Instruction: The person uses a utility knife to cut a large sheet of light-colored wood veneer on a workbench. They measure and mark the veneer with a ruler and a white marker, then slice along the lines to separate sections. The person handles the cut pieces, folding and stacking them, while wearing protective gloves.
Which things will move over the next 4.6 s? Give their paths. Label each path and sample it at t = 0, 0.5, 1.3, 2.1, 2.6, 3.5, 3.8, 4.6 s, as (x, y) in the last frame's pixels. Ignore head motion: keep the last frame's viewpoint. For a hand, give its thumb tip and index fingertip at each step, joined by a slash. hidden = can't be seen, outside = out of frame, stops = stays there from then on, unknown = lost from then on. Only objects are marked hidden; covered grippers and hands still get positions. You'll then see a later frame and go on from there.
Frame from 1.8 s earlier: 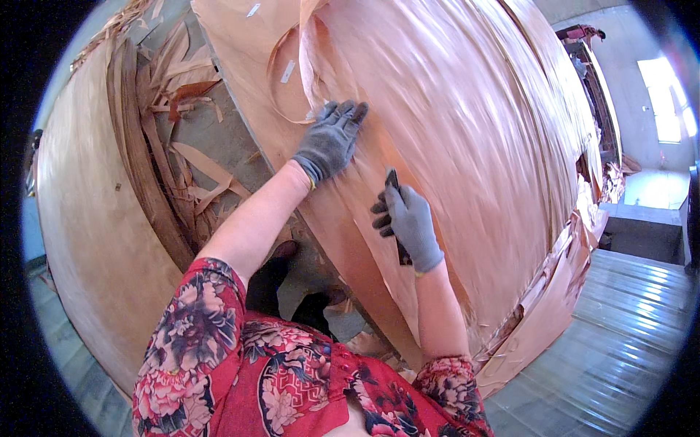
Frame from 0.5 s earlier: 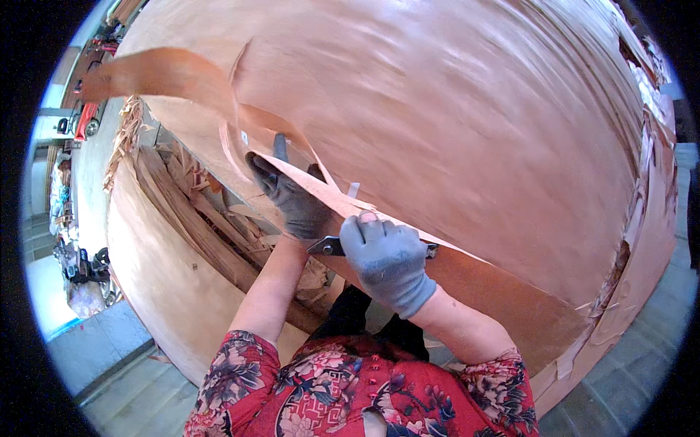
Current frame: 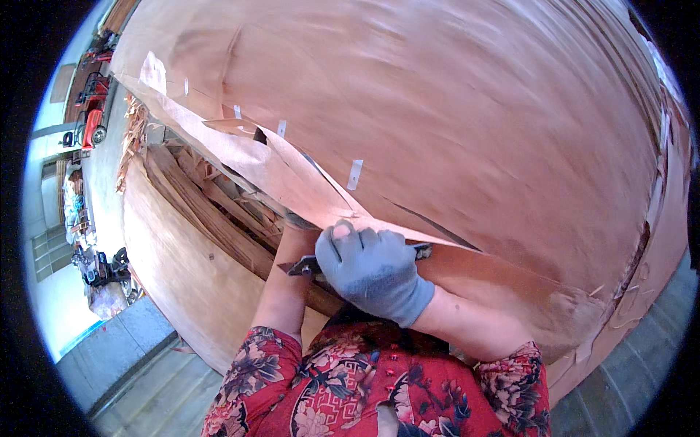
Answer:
black utility knife: (334, 262) (457, 288) (565, 354) (546, 349) (529, 303) (395, 184) (367, 154) (419, 244)
long wood veneer strip: (317, 199) (370, 197) (521, 304) (468, 231) (470, 249) (384, 204) stops
left hand: (314, 162)/(265, 143) (299, 139)/(268, 106) (401, 184)/(393, 154) (368, 120)/(385, 76) (402, 138)/(387, 85) (346, 153)/(338, 118) (348, 148)/(334, 113) (381, 168)/(357, 130)
right hand: (338, 247)/(338, 233) (453, 284)/(469, 255) (565, 345)/(567, 344) (545, 346)/(561, 345) (523, 302)/(531, 291) (397, 194)/(406, 196) (371, 167)/(385, 165) (426, 263)/(432, 254)

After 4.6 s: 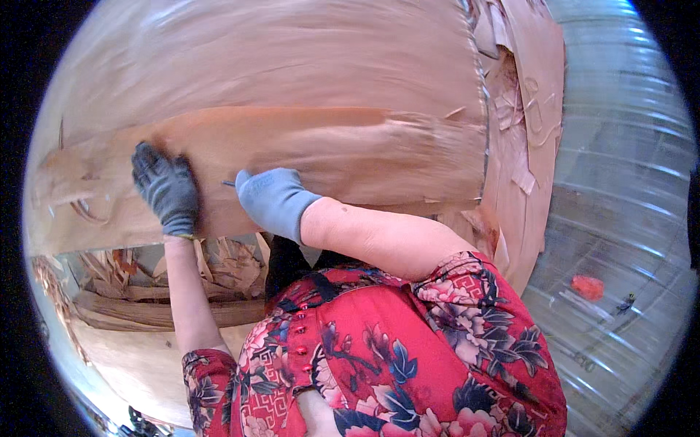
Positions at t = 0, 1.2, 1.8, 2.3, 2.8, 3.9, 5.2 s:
black utility knife: (237, 185) (506, 197) (213, 145) (135, 168) (183, 148) (457, 121) (248, 143)
left hand: (179, 154)/(148, 142) (147, 164)/(130, 151) (157, 169)/(102, 180) (176, 157)/(118, 156) (174, 157)/(117, 155) (160, 170)/(135, 158) (146, 185)/(103, 163)
right hand: (256, 196)/(256, 185) (502, 196)/(499, 190) (247, 139)/(258, 136) (180, 139)/(184, 129) (229, 128)/(230, 122) (410, 132)/(409, 128) (287, 132)/(276, 121)

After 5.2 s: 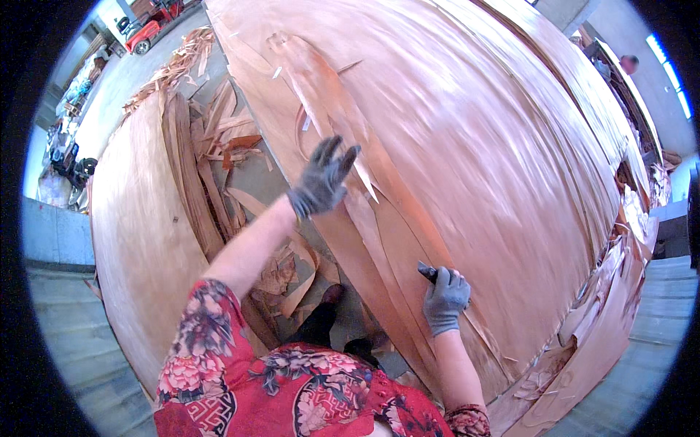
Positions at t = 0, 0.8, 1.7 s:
black utility knife: (431, 273) (427, 271) (460, 306)
long wood veneer strip: (385, 191) (364, 181) (272, 257)
left hand: (350, 194)/(359, 150) (280, 101)/(304, 82) (277, 333)/(269, 335)
right hand: (436, 282)/(441, 272) (431, 280)/(437, 269) (327, 376)/(344, 337)

